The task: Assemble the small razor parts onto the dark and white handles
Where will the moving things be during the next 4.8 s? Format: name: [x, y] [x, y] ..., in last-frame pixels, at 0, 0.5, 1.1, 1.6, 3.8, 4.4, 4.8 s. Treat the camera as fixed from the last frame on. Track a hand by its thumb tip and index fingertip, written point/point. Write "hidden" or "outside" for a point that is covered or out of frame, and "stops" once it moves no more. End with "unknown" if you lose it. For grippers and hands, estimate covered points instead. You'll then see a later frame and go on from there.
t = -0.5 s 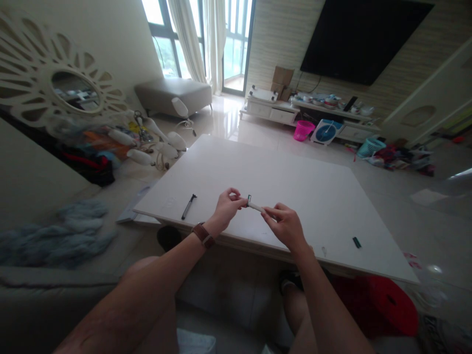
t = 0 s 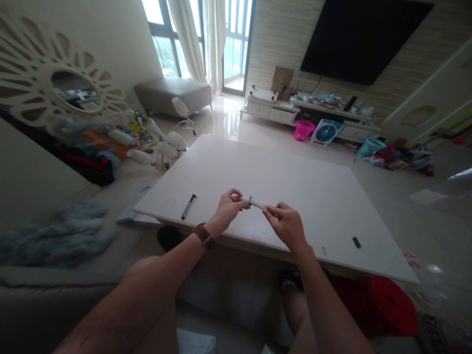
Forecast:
white toothbrush with dark bristles: [264, 208] [265, 206] [265, 206] [263, 209] [253, 215] stops
small dark razor cartridge: [250, 203] [251, 203] [251, 204] [250, 203] [268, 218] [272, 216] [345, 213]
left hand: [252, 202]/[242, 197] [252, 203]/[243, 198] [252, 204]/[243, 198] [251, 203]/[241, 197] [270, 223]/[267, 217] [275, 219]/[268, 209] [283, 227]/[279, 221]
right hand: [265, 211]/[262, 208] [267, 209]/[264, 206] [267, 209]/[264, 205] [265, 213]/[261, 209] [252, 201]/[252, 204] [272, 220]/[270, 217] [343, 219]/[341, 216]

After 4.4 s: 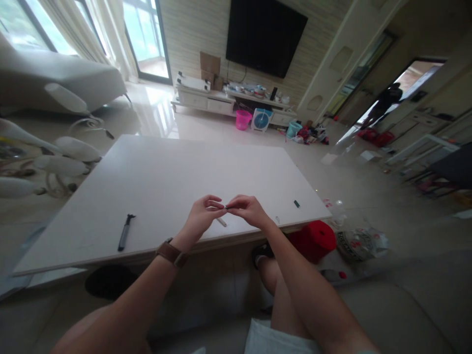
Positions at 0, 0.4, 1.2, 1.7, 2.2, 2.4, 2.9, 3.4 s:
small dark razor cartridge: [226, 208] [283, 186] [300, 206] [294, 207] stops
left hand: [230, 210]/[222, 203] [239, 214]/[235, 210] [242, 220]/[244, 218] [254, 242]/[263, 218] [250, 275]/[270, 241] [246, 281]/[261, 244] [252, 293]/[264, 262] [250, 268]/[278, 263]
right hand: [227, 212]/[226, 210] [283, 191]/[281, 188] [296, 207]/[297, 207] [264, 202]/[261, 197] [231, 202]/[223, 180] [228, 203]/[218, 184] [219, 197]/[197, 186] [203, 219]/[169, 225]

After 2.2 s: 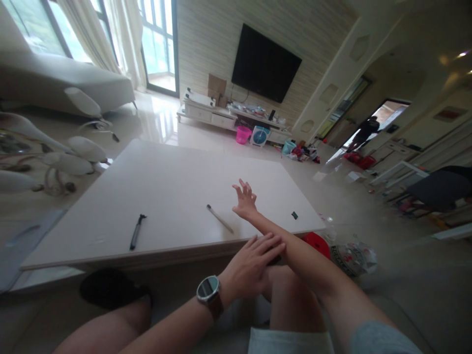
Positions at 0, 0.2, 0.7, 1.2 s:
left hand: [262, 272]/[281, 240] [261, 275]/[274, 242] [269, 284]/[279, 256] [264, 265]/[290, 258]
right hand: [239, 208]/[233, 187] [236, 209]/[228, 190] [230, 202]/[211, 191] [216, 221]/[187, 224]

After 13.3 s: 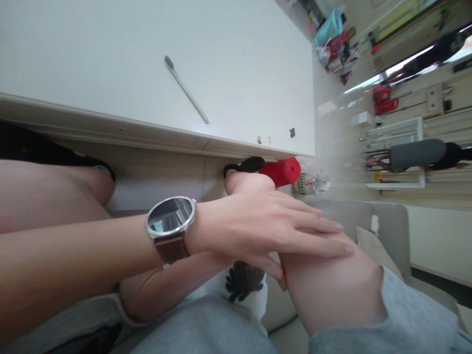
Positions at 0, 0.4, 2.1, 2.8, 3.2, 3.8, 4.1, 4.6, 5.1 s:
small dark razor cartridge: [291, 134] [291, 134] [291, 134] [288, 136] [286, 138] [236, 81] [215, 40] [221, 17] [208, 43]
left hand: [300, 272]/[343, 257] [285, 164]/[302, 173] outside [212, 78]/[206, 68] [225, 81]/[218, 68] [206, 49]/[203, 52] [185, 3]/[185, 26] [189, 16]/[198, 27] [203, 28]/[214, 50]

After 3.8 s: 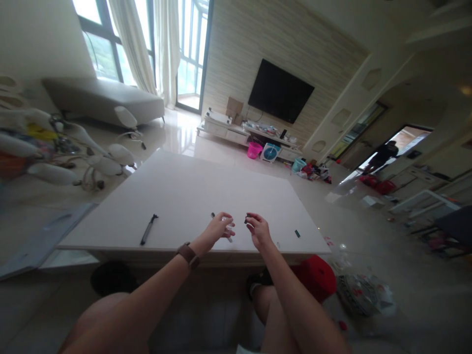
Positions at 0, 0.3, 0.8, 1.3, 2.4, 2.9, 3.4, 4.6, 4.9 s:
small dark razor cartridge: [246, 220] [236, 212] [238, 207] [234, 214] [233, 214] [232, 216] [231, 216] [231, 211] [234, 212]
left hand: [233, 220]/[232, 219] [227, 211]/[226, 214] [228, 212]/[230, 212] [232, 212]/[236, 216] [232, 212]/[232, 212] [232, 214]/[232, 213] [232, 214]/[232, 214] [231, 206]/[234, 208] [234, 208]/[237, 209]
right hand: [248, 218]/[248, 215] [235, 212]/[237, 210] [237, 210]/[242, 205] [239, 214]/[237, 214] [235, 218]/[233, 212] [232, 217]/[232, 214] [232, 217]/[233, 215] [273, 229]/[273, 227] [294, 237]/[295, 232]

